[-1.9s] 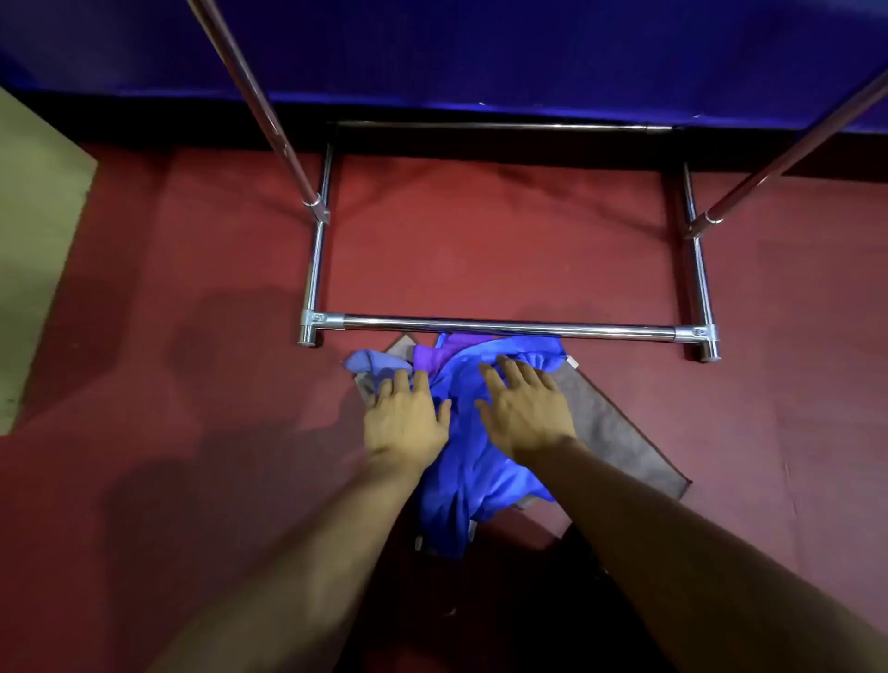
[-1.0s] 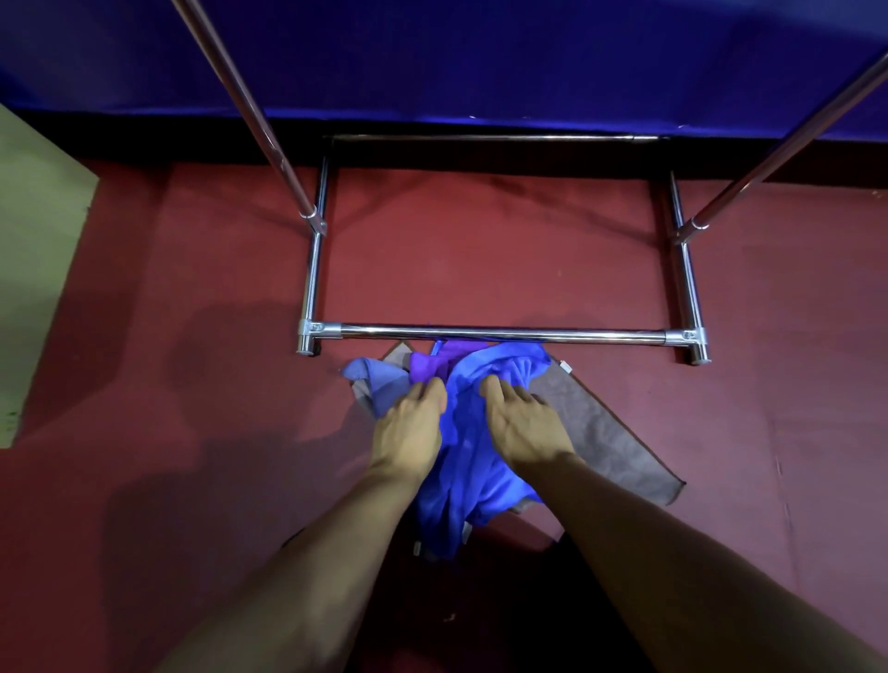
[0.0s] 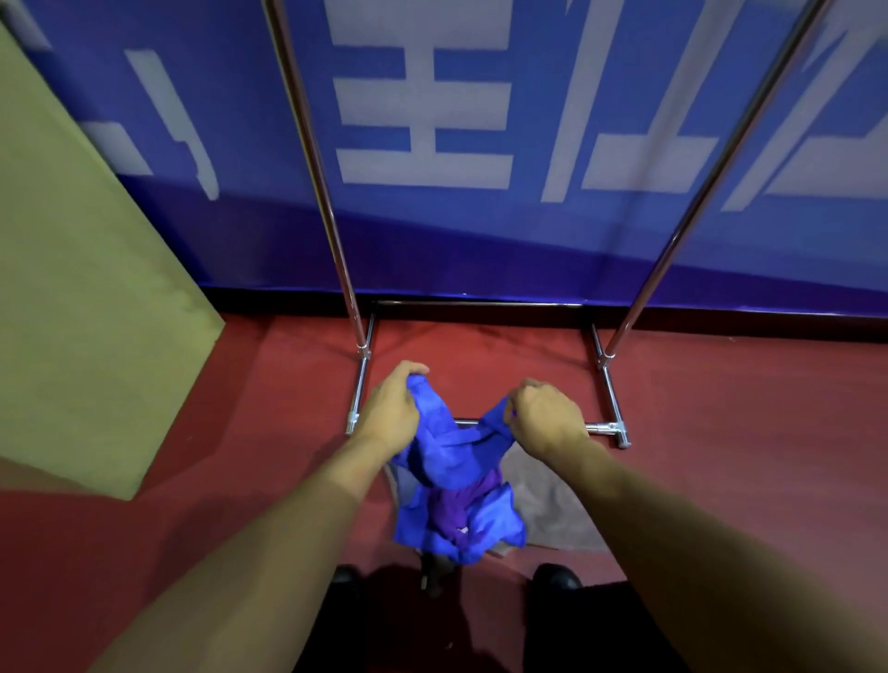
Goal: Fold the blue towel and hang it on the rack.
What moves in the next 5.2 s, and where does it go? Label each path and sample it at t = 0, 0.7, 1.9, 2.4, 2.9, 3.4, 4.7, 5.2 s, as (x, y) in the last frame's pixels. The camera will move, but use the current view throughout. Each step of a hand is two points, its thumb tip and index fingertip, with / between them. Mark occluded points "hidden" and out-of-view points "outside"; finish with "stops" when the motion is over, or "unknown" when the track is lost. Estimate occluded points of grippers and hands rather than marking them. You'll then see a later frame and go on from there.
blue towel: (455, 447) (451, 458) (446, 369) (450, 371) (462, 382) (462, 394) (445, 395) (447, 374)
left hand: (397, 404)/(426, 376) (470, 398)/(482, 358) (402, 360)/(419, 383) unknown
right hand: (520, 410)/(515, 409) (464, 412)/(460, 383) (447, 360)/(431, 302) (437, 333)/(437, 270) (491, 330)/(497, 280) (546, 359)/(539, 332) (539, 374)/(524, 368) (550, 341)/(538, 315)

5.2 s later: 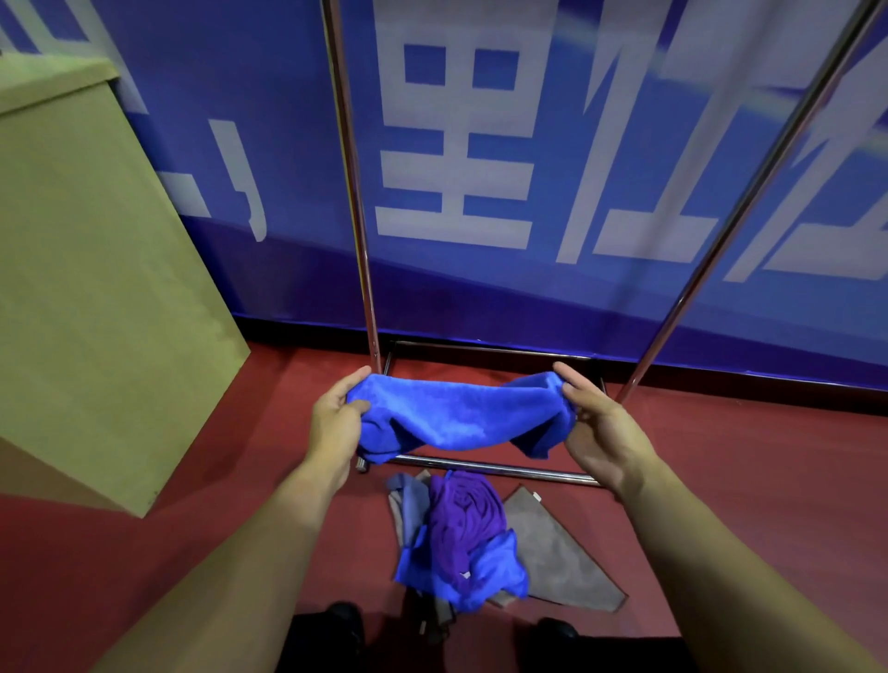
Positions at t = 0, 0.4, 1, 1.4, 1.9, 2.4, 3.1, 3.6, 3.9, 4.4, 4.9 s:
blue towel: (465, 415) (460, 432) (466, 447) (455, 442) (464, 435) (468, 427) (478, 390) (484, 405) (483, 406) (477, 425) (478, 435)
left hand: (365, 410)/(370, 372) (365, 401)/(365, 368) (366, 403)/(364, 381) (358, 398)/(360, 384) (361, 413)/(362, 390) (360, 399)/(365, 391) (356, 369)/(357, 363) (357, 378)/(383, 376) (363, 411)/(384, 368) (368, 403)/(386, 382) (371, 394)/(384, 374)
right hand: (561, 391)/(551, 366) (550, 413)/(545, 392) (563, 425)/(557, 404) (564, 430)/(560, 421) (573, 432)/(571, 410) (596, 419)/(572, 415) (613, 358)/(611, 348) (596, 393)/(590, 355) (601, 395)/(584, 371) (600, 433)/(581, 414) (602, 422)/(578, 413)

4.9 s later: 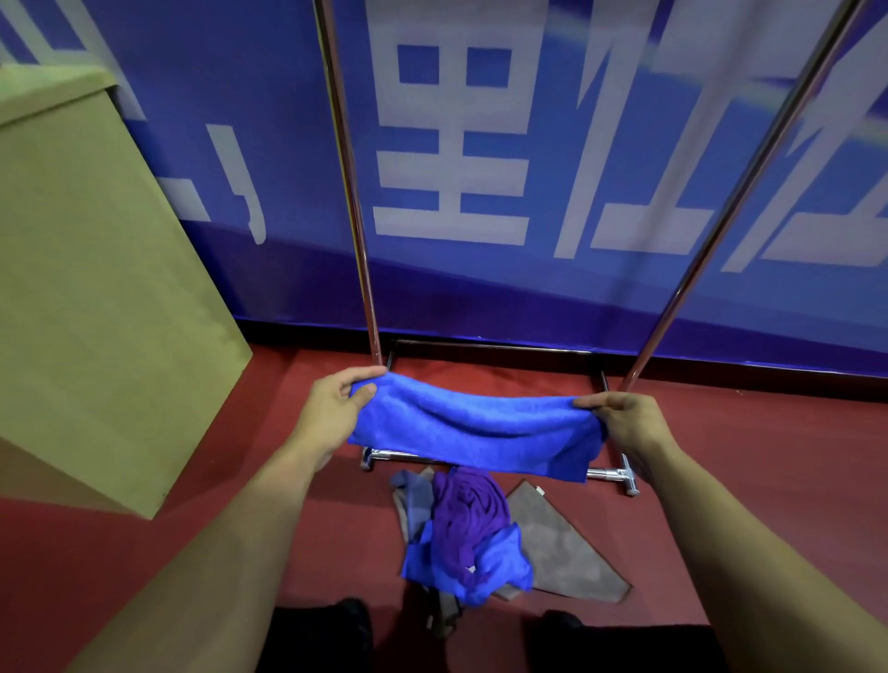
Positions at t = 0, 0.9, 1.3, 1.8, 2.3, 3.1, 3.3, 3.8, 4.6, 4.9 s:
blue towel: (479, 429) (484, 413) (482, 404) (478, 388) (483, 393) (481, 429) (433, 434) (447, 454) (467, 423) (469, 412)
left hand: (372, 391)/(384, 371) (372, 406)/(382, 392) (373, 386)/(381, 372) (359, 366)/(360, 352) (368, 381)/(369, 358) (396, 381)/(415, 369) (417, 401)/(438, 395) (443, 402)/(459, 389) (454, 370)/(487, 384) (465, 385)/(473, 389)
right hand: (601, 413)/(577, 406) (596, 407)/(586, 393) (590, 393)/(581, 383) (602, 375)/(598, 364) (588, 393)/(589, 369) (578, 430)/(568, 423) (552, 428)/(543, 415) (476, 457)/(461, 435) (482, 399)/(483, 364) (512, 387)/(502, 354)

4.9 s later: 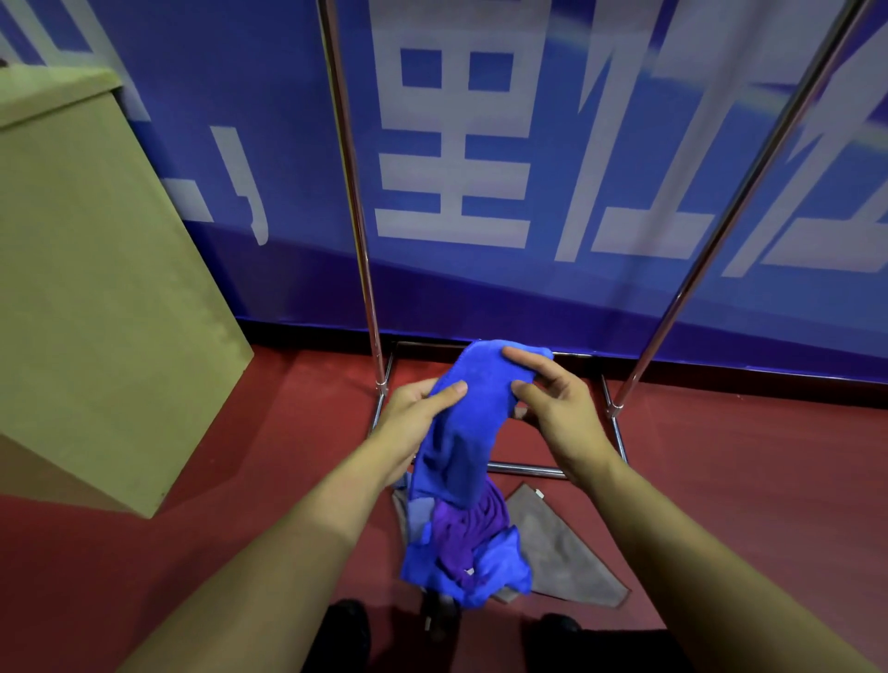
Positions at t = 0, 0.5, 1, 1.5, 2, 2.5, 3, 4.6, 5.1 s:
blue towel: (469, 413) (451, 408) (491, 433) (487, 407) (484, 391) (448, 246) outside outside outside
left hand: (465, 387)/(473, 390) (447, 372)/(457, 373) (474, 403)/(460, 387) (460, 405)/(461, 388) (449, 385)/(466, 370) (407, 238)/(404, 196) outside outside outside
right hand: (512, 389)/(502, 356) (498, 388)/(493, 376) (512, 404)/(489, 399) (506, 391)/(493, 378) (495, 381)/(493, 370) (478, 198)/(480, 195) outside outside outside

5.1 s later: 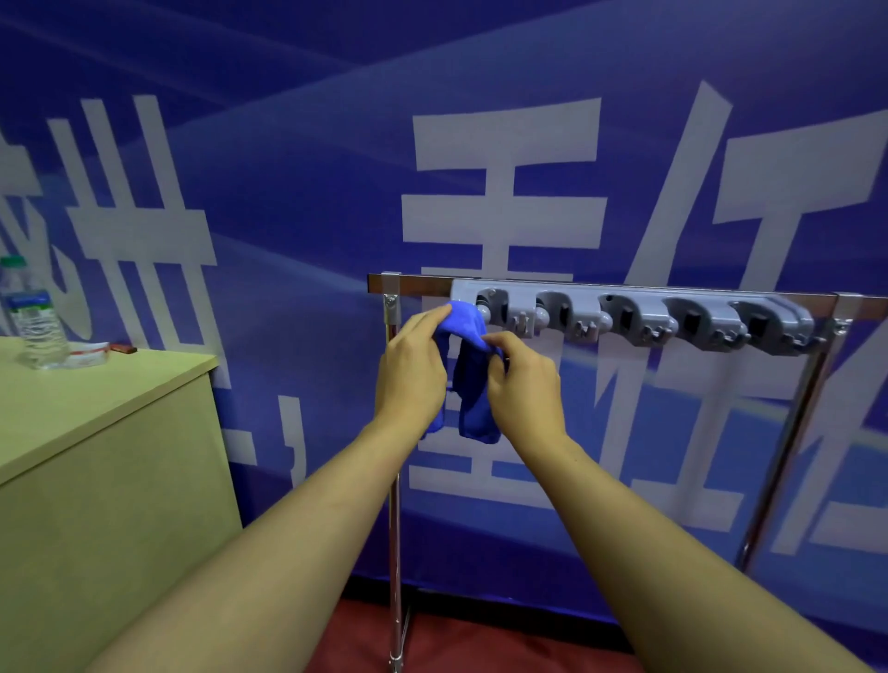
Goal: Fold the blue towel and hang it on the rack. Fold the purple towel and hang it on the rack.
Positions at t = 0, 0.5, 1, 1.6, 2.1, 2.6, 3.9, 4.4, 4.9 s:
blue towel: (469, 354) (460, 371) stops
left hand: (418, 337)/(442, 302) (432, 362)/(461, 318) (425, 399)/(427, 359) outside outside outside outside outside outside
right hand: (502, 355)/(486, 336) (481, 344)/(473, 328) (503, 389)/(498, 364) outside outside outside outside outside outside

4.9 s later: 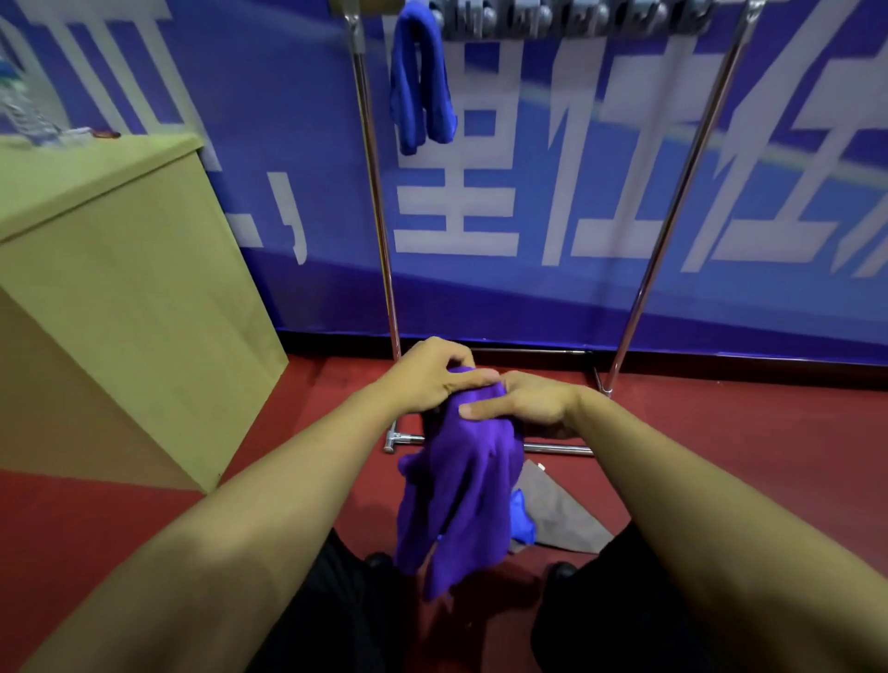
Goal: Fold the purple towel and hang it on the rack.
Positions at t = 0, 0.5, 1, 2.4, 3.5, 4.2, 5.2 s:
purple towel: (461, 479) (463, 366) (485, 387) (474, 392) (470, 375) (475, 383) (485, 395)
left hand: (496, 375)/(468, 387) (416, 389)/(441, 419) (423, 392)/(434, 400) (384, 364)/(380, 350) (370, 360)/(363, 336) (378, 371)/(380, 354) (383, 386)/(388, 374)
right hand: (456, 412)/(456, 414) (462, 327)/(449, 319) (524, 314)/(511, 288) (571, 348)/(573, 340) (574, 351)/(572, 332) (578, 371)/(570, 361) (566, 383)/(557, 346)

